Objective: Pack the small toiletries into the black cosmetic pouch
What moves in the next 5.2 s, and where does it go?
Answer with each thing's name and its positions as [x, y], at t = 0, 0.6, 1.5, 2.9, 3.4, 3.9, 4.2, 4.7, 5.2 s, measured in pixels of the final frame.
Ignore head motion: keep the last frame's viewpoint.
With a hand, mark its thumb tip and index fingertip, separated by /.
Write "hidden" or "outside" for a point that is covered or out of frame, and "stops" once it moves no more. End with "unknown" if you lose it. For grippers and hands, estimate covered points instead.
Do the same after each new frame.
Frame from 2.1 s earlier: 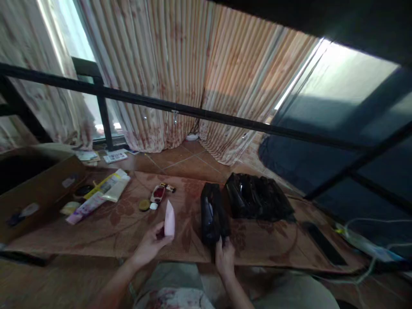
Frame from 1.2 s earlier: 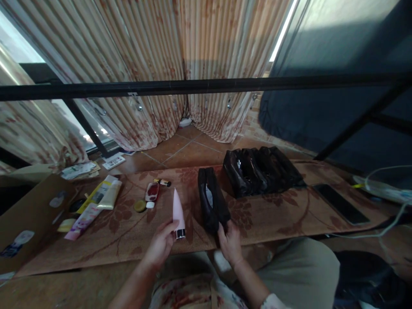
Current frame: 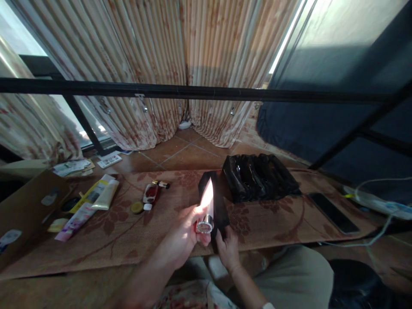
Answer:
pale pink tube with silver cap: [207, 207] [205, 200] [204, 202] [203, 198] stops
red bottle with white cap: [151, 194] [151, 194] [151, 194] [150, 193] [158, 197] [184, 210] stops
small brown and gold bottle: [162, 185] [162, 185] [162, 185] [162, 185] [162, 185] [162, 185] [161, 192] [159, 202] [161, 203]
left hand: [206, 207]/[206, 219] [214, 203]/[211, 205] [201, 210]/[204, 210] [153, 202]/[136, 191] [160, 206]/[154, 198] [169, 204]/[172, 191] [156, 195]/[162, 188] [159, 205]/[158, 198] [158, 209]/[159, 200]

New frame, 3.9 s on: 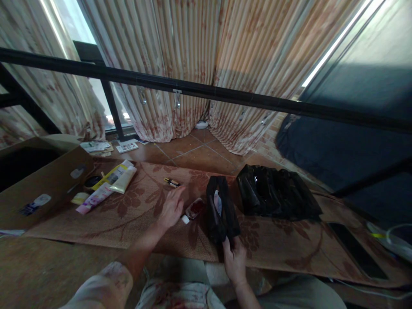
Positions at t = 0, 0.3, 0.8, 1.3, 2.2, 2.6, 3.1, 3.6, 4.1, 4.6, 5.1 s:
small brown and gold bottle: [172, 183] [174, 186] [171, 196] [173, 197] stops
left hand: [181, 200]/[186, 188] [169, 189]/[175, 183] [171, 199]/[170, 192] [169, 203]/[171, 194] [172, 201]/[171, 198] [170, 199]/[174, 194] [173, 200]/[175, 194] [172, 204]/[176, 195] [172, 203]/[176, 194] [173, 202]/[175, 194] [174, 200]/[175, 196]

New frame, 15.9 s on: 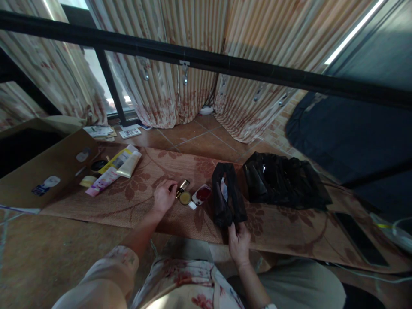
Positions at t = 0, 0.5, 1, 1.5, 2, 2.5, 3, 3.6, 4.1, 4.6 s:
left hand: [175, 185]/[178, 185] [178, 188]/[180, 185] [177, 194]/[183, 185] [179, 192]/[182, 185] [179, 192]/[182, 184] [177, 187]/[177, 181] stops

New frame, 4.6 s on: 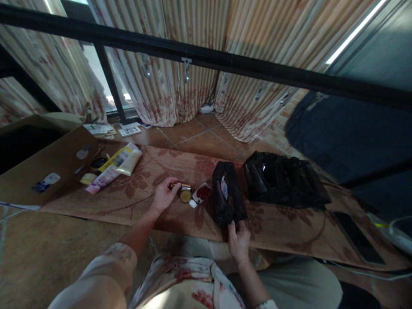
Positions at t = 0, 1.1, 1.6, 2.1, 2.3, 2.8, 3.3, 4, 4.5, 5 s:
left hand: [180, 185]/[179, 182] [175, 190]/[181, 184] [176, 194]/[183, 184] [179, 185]/[179, 181] [177, 184]/[178, 180] [175, 188]/[180, 182] [177, 192]/[182, 183] stops

